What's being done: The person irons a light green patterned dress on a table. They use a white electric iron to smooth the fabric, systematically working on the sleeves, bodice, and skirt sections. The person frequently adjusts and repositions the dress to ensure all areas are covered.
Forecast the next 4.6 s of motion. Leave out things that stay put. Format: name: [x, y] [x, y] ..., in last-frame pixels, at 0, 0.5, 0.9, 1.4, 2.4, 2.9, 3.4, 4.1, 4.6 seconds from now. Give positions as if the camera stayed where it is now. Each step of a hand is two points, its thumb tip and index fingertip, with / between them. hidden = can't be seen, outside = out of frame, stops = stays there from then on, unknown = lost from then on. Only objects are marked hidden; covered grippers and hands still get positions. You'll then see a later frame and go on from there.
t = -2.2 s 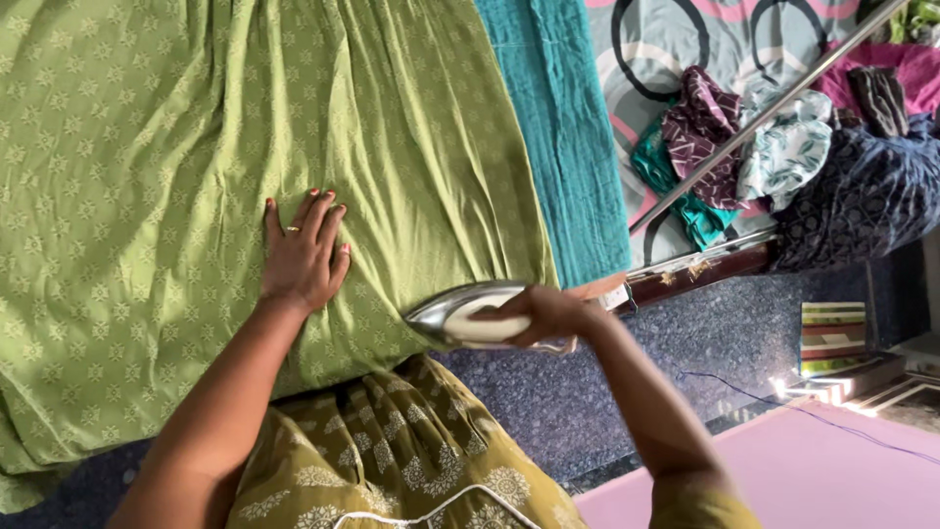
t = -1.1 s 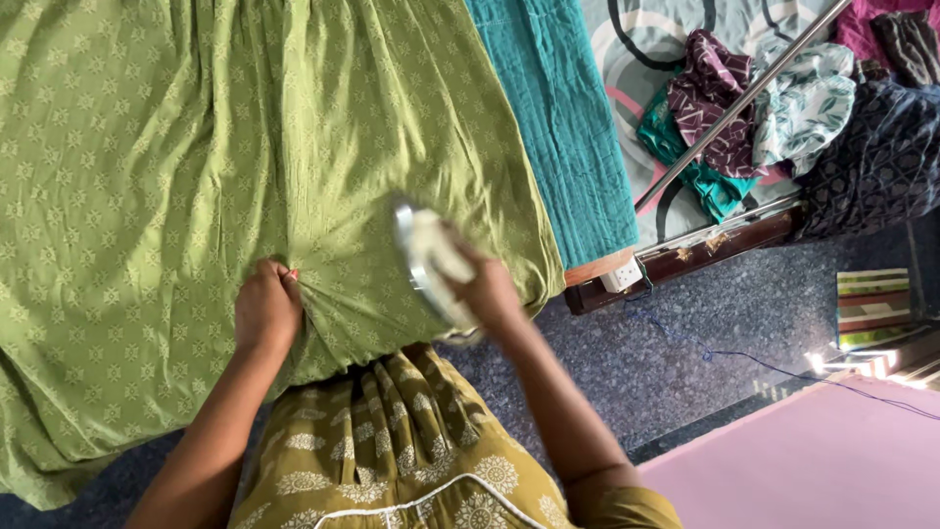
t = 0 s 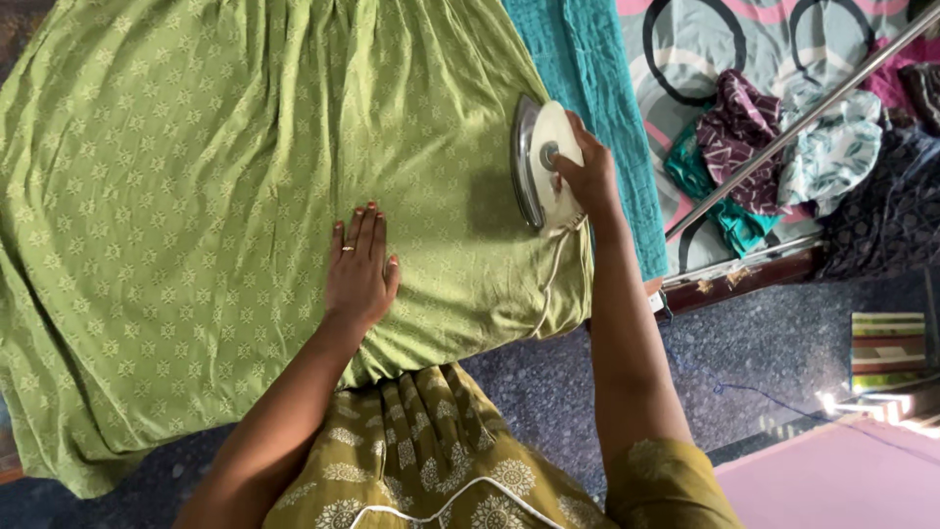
white electric iron: [546, 165] [455, 285] [592, 247] [553, 314] [694, 380] [603, 274] [465, 225] [536, 209] [422, 233]
light green patterned dress: [279, 176] [279, 176] [279, 176] [279, 176] [279, 176] [279, 176] [441, 121] [424, 140] [436, 130]
left hand: [391, 259]/[377, 215] [371, 252]/[363, 208] [370, 254]/[360, 210] [425, 225]/[428, 206] [673, 244]/[671, 239] [245, 190]/[211, 192] [172, 240]/[169, 239] [164, 255]/[152, 263] [209, 198]/[195, 200]
right hand: [547, 162]/[565, 111] [468, 288]/[470, 249] [598, 240]/[619, 207] [552, 330]/[574, 303] [700, 389]/[738, 370] [604, 283]/[649, 248] [467, 233]/[503, 191] [535, 203]/[566, 174] [433, 208]/[442, 194]

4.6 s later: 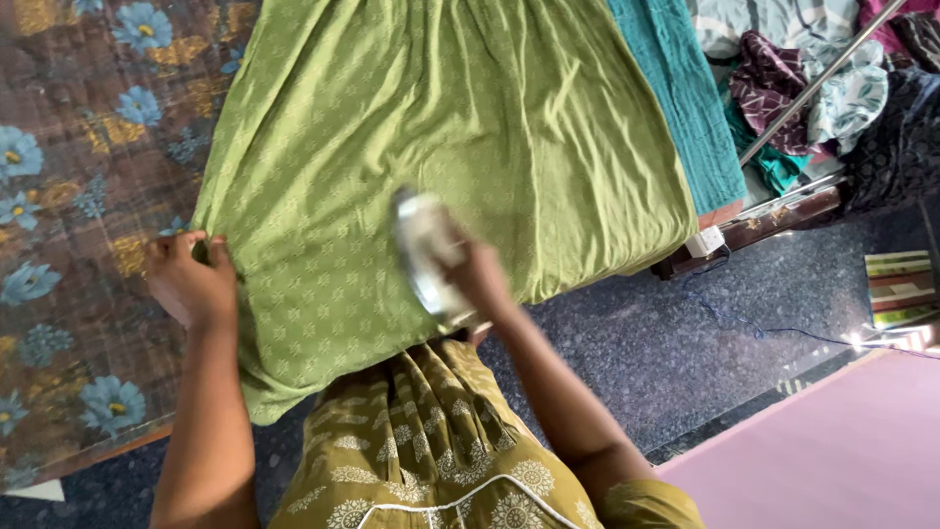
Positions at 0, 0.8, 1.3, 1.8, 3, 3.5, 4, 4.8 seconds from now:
white electric iron: [432, 262] [538, 229] [505, 220] [502, 169] [361, 271] [436, 163] [274, 285] [233, 343]
light green patterned dress: [441, 147] [449, 134] [408, 153] [401, 160] [425, 139] [374, 161] [389, 147] [379, 164]
left hand: [215, 239]/[202, 243] [218, 230]/[187, 224] [116, 237]/[120, 262] [119, 255]/[123, 265] [190, 263]/[138, 261] [112, 252]/[102, 253] [121, 249]/[113, 249] [70, 249]/[72, 250]
right hand: [441, 238]/[450, 218] [551, 229]/[572, 184] [501, 217]/[521, 177] [509, 168]/[523, 134] [362, 275]/[351, 230] [437, 159]/[452, 120] [285, 293]/[262, 253] [243, 367]/[212, 321]

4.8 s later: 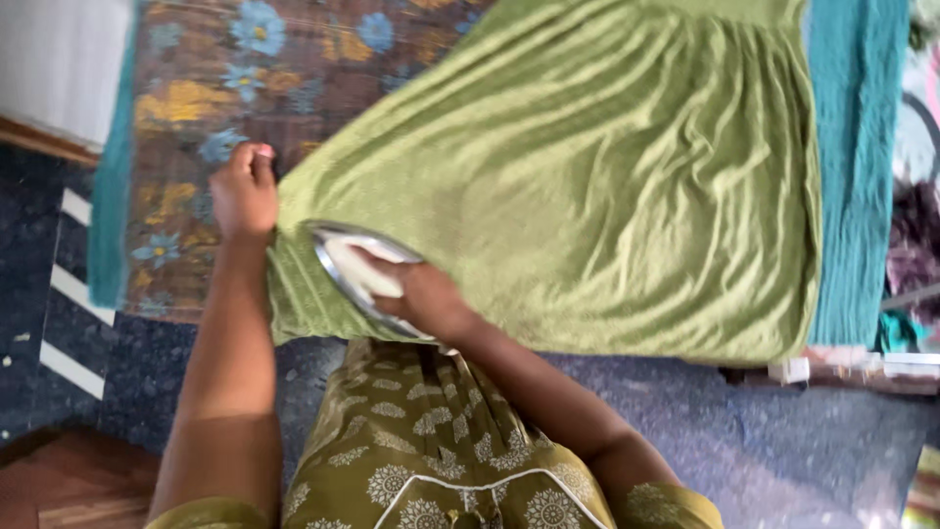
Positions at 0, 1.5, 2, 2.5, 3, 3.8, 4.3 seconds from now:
white electric iron: [370, 279] [683, 220] [743, 212] [801, 273] outside outside [937, 244]
light green patterned dress: [587, 169] [588, 137] stops
left hand: [265, 146]/[261, 147] [491, 220]/[481, 178] [484, 223]/[482, 178] [468, 226]/[463, 181] [471, 224]/[466, 181] [523, 221]/[526, 178] [464, 162]/[454, 122]
right hand: [373, 304]/[359, 253] [595, 241]/[604, 213] [655, 225]/[681, 204] [704, 272]/[724, 261] [891, 325]/[905, 307] [794, 287]/[827, 283] [749, 302]/[778, 291]

